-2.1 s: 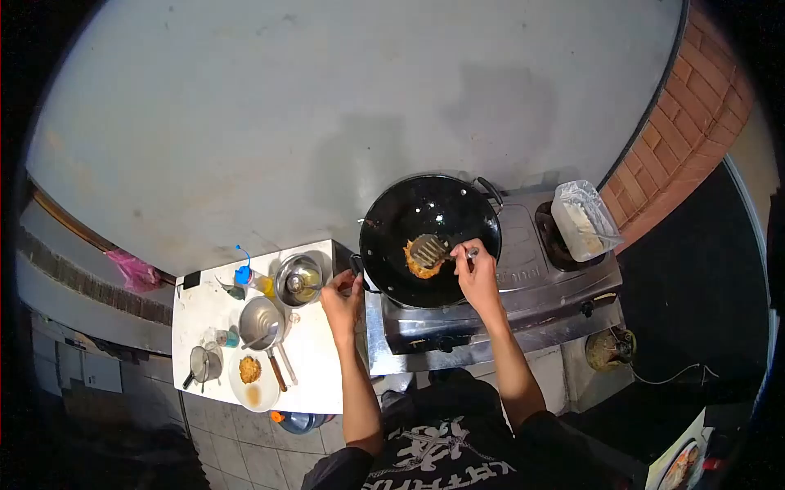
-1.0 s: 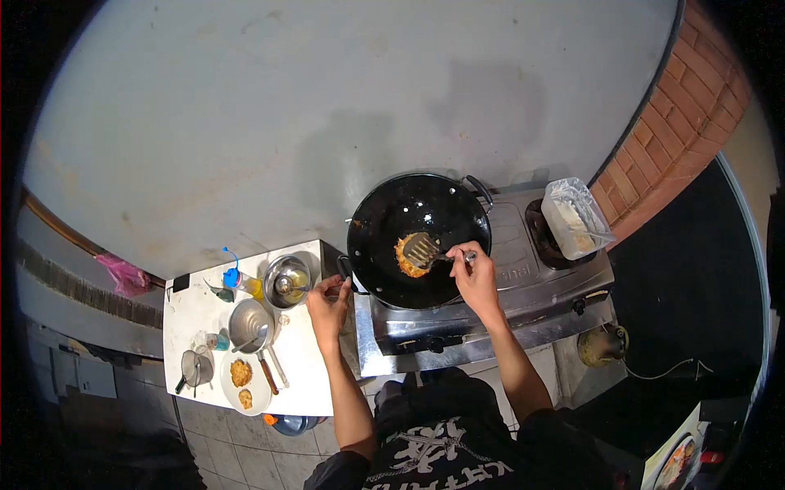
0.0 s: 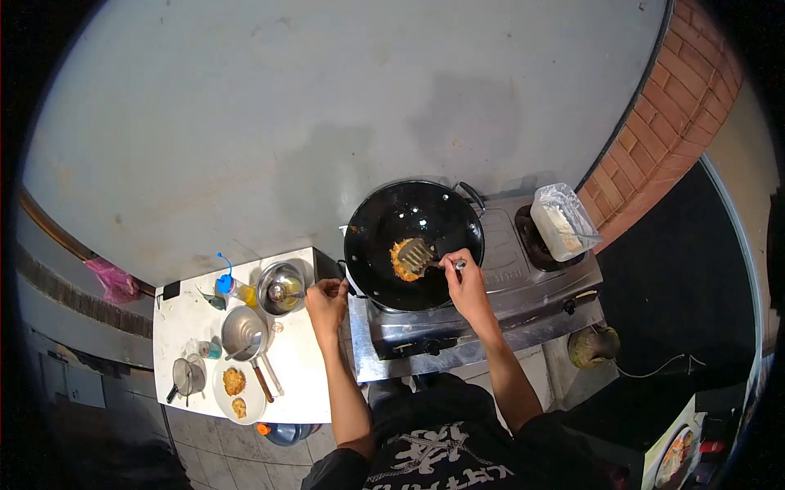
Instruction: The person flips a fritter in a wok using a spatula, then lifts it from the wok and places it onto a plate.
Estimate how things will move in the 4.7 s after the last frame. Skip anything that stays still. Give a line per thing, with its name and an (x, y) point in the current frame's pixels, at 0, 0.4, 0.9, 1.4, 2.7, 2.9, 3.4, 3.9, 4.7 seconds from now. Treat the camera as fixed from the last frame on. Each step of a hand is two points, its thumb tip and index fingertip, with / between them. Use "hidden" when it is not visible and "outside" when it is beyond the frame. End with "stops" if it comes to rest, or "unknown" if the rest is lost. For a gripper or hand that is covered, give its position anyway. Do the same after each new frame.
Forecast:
slotted metal spatula: (428, 260) (429, 260) (430, 260) (430, 259) (431, 257) (431, 260) (430, 260) (444, 252) (443, 261)
right hand: (446, 262)/(449, 260) (446, 263)/(450, 261) (448, 264)/(452, 262) (448, 262)/(451, 260) (450, 257)/(451, 259) (449, 264)/(452, 263) (448, 264)/(451, 262) (486, 242)/(481, 247) (461, 261)/(460, 263)

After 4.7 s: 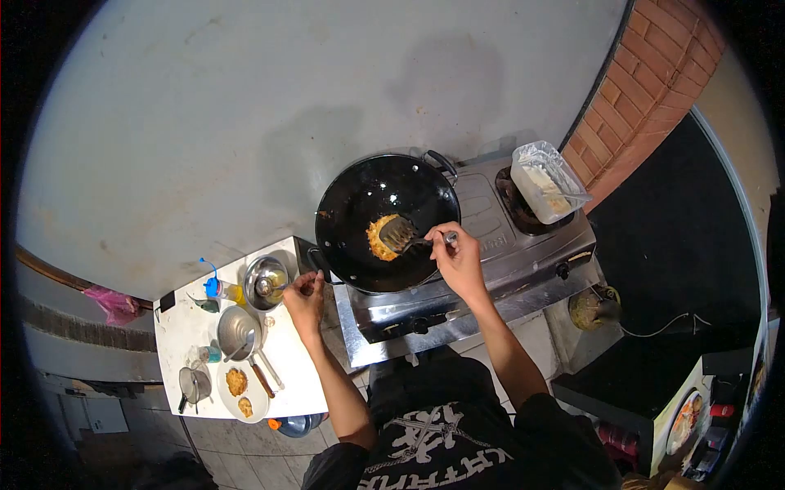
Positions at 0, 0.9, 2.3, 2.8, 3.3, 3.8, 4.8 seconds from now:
slotted metal spatula: (413, 238) (405, 235) (397, 234) (392, 238) (393, 239) (396, 240) (404, 250)
right hand: (433, 236)/(433, 237) (423, 236)/(426, 236) (420, 225)/(420, 228) (413, 240)/(416, 238) (413, 245)/(417, 243) (412, 242)/(414, 243) (426, 240)/(423, 263)

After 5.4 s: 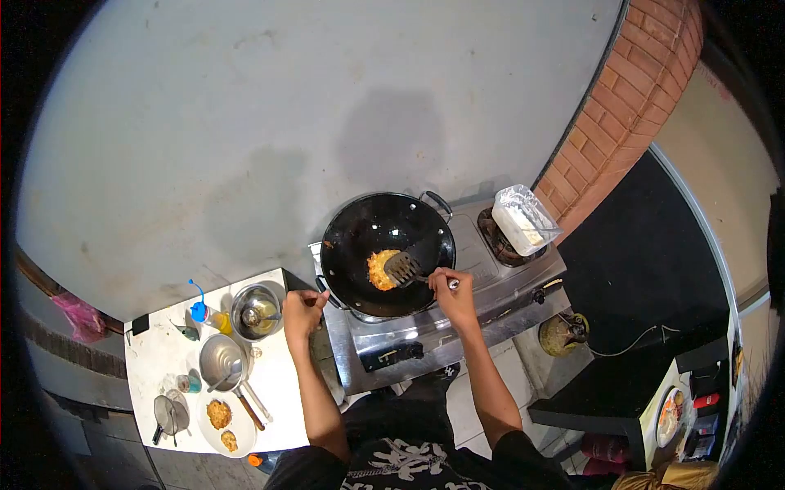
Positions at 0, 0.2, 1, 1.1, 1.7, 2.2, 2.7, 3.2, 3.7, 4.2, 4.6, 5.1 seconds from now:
right hand: (437, 269)/(434, 288) (428, 268)/(425, 284) (412, 270)/(418, 272) (412, 270)/(416, 273) (411, 273)/(416, 279) (416, 269)/(416, 278) (435, 257)/(430, 276) (422, 266)/(419, 278) (434, 270)/(427, 282) (423, 271)/(419, 285) (416, 277)/(415, 288) (416, 277)/(417, 287)

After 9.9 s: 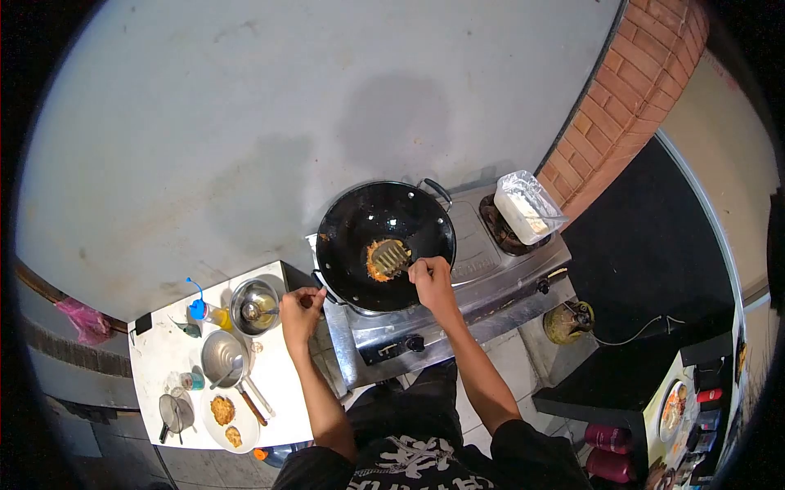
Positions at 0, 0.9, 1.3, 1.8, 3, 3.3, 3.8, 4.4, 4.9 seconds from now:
slotted metal spatula: (402, 262) (410, 255) (402, 254) (397, 262) (398, 262) (398, 262) (399, 259) (400, 252) (402, 228)
right hand: (413, 264)/(414, 267) (433, 234)/(432, 256) (423, 237)/(422, 255) (418, 251)/(419, 266) (420, 254)/(416, 270) (416, 262)/(414, 274) (421, 248)/(418, 269) (412, 238)/(412, 252) (410, 238)/(414, 243)

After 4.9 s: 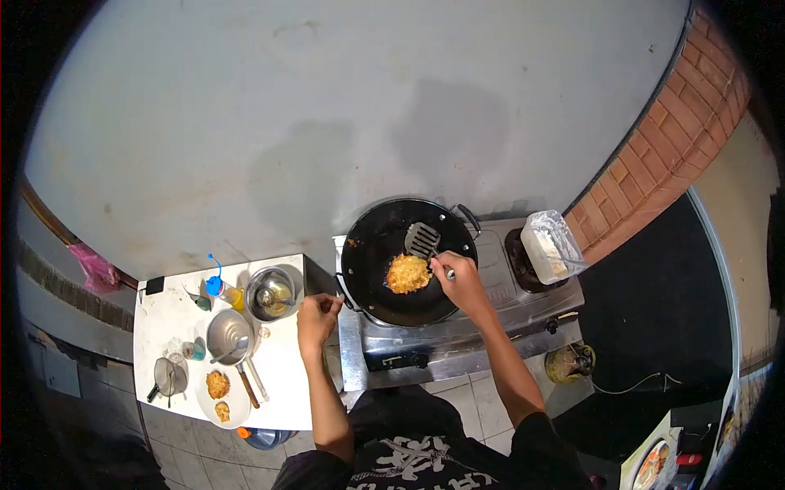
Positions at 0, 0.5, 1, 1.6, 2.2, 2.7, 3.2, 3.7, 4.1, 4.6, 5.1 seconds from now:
slotted metal spatula: (429, 250) (423, 247) (417, 253) (417, 252) (443, 243) (433, 259) (441, 268) (444, 272) (447, 273) stops
right hand: (435, 261)/(438, 266) (430, 275)/(433, 273) (426, 284)/(430, 279) (429, 292)/(426, 287) (449, 268)/(451, 266) (450, 268)/(447, 273) (459, 267)/(456, 278) (458, 266)/(459, 278) (462, 268)/(461, 279) stops

